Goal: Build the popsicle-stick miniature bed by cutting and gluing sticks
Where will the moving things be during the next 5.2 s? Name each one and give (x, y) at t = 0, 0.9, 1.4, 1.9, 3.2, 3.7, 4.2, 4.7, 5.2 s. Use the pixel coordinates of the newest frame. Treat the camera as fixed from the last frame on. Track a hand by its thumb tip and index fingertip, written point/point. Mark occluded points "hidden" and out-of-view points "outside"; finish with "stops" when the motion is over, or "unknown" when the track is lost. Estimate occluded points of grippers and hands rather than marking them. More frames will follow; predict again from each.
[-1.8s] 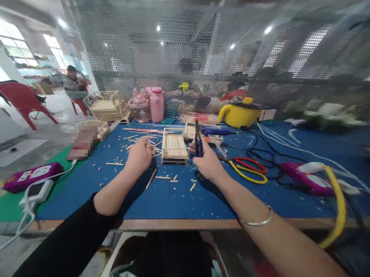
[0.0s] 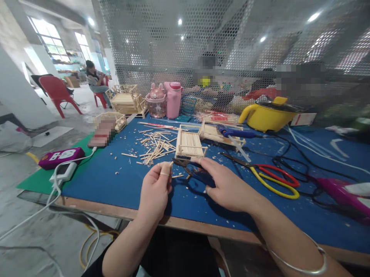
blue-handled cutting pliers: (194, 169) (193, 174) (190, 177) (188, 179) (187, 191) (186, 190) (185, 187) (196, 188) (193, 188)
short wooden stick piece: (171, 164) (172, 166) (176, 171) (175, 173) hidden hidden hidden hidden hidden
left hand: (173, 160)/(172, 172) (174, 163)/(176, 173) (178, 172)/(176, 186) (177, 174)/(169, 195) (175, 168)/(188, 173) (171, 161)/(189, 179) (170, 161)/(187, 177) (179, 159)/(194, 173) (175, 153)/(185, 163)
right hand: (207, 185)/(189, 161) (205, 189)/(186, 163) (205, 191)/(181, 170) (201, 192)/(184, 171) (190, 211)/(178, 200) (179, 202)/(167, 191) (179, 202)/(177, 202) (184, 201)/(177, 195) (191, 203)/(182, 186)

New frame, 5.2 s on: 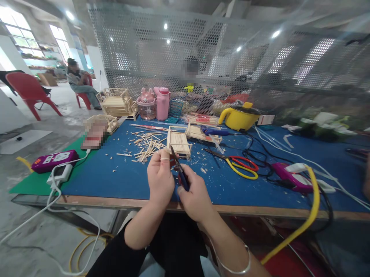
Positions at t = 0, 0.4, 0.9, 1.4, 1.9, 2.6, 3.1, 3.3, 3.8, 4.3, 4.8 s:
blue-handled cutting pliers: (181, 172) (188, 172) (191, 170) (209, 162) stops
short wooden stick piece: hidden (177, 154) (177, 157) (177, 159) (176, 161) (180, 146) (179, 149) (176, 151) stops
left hand: (167, 148)/(174, 155) (166, 148)/(177, 150) (175, 150)/(175, 159) (172, 161)/(171, 167) (179, 158)/(177, 165) (163, 137)/(163, 123) (168, 154)/(170, 130) (172, 153)/(171, 130) stops
right hand: (180, 187)/(173, 175) (189, 189)/(185, 184) (192, 185)/(182, 173) (209, 171)/(223, 155) (175, 164)/(176, 164) (182, 149)/(179, 147) (182, 152)/(178, 151) (180, 152)/(179, 152) (177, 149)/(174, 148) (183, 146)/(182, 147) (179, 153)/(177, 153)

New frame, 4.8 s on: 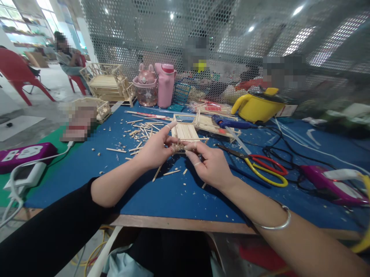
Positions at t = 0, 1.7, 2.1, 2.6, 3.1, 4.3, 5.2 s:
left hand: (180, 150)/(178, 122) (157, 131)/(154, 96) (173, 151)/(177, 119) (175, 150)/(177, 119) (176, 150)/(177, 120) (164, 167)/(150, 141) (172, 179)/(161, 161)
right hand: (188, 152)/(185, 151) (190, 146)/(188, 146) (187, 145)/(183, 145) (186, 146)/(182, 146) (186, 146)/(182, 144) (187, 148)/(182, 145) (185, 187)/(180, 174)

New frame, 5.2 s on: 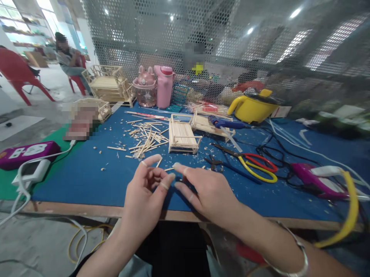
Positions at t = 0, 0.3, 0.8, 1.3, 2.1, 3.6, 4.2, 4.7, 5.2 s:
left hand: (169, 174)/(159, 158) (171, 177)/(163, 163) (180, 140)/(176, 129) (176, 122)/(177, 117) (169, 150)/(171, 127) (168, 149)/(170, 126) (169, 149)/(171, 127) (168, 149)/(171, 126) (165, 143)/(174, 117)
right hand: (180, 182)/(177, 170) (220, 174)/(215, 161) (180, 144)/(178, 143) (188, 141)/(186, 143) (183, 144)/(181, 144) stops

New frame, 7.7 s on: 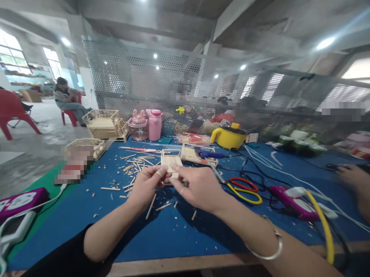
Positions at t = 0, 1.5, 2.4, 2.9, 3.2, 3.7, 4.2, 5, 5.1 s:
blue hot glue gun: (210, 154) (198, 174) (195, 173) (196, 173) (194, 172) (195, 172) (201, 163) (208, 153) (209, 154)
short wooden stick piece: (169, 175) (157, 174) (157, 174) (157, 174) (157, 174) (158, 174) hidden hidden hidden
left hand: (167, 166)/(168, 171) (157, 165)/(156, 168) (157, 166)/(157, 169) (157, 166)/(157, 169) (157, 166)/(157, 169) (156, 166)/(157, 169) (153, 161)/(154, 164) (157, 163)/(158, 162) (157, 163)/(158, 163)
right hand: (178, 173)/(173, 167) (201, 180)/(201, 186) (197, 180)/(192, 169) stops

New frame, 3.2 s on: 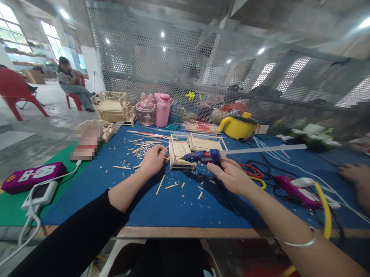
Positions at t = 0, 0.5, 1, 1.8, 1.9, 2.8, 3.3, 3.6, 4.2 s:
blue hot glue gun: (205, 157) (205, 157) (211, 149) (218, 141) (218, 142) (221, 144) stops
short wooden stick piece: (166, 158) (167, 158) hidden hidden hidden (180, 159) (186, 156) (183, 160) (180, 160)
left hand: (166, 150)/(166, 153) (166, 150)/(166, 153) (163, 146)/(164, 148) (168, 147)/(169, 146) (168, 146)/(169, 147) (181, 156)/(180, 163) (169, 142)/(175, 149) (169, 161)/(170, 152) (172, 169)/(174, 156)

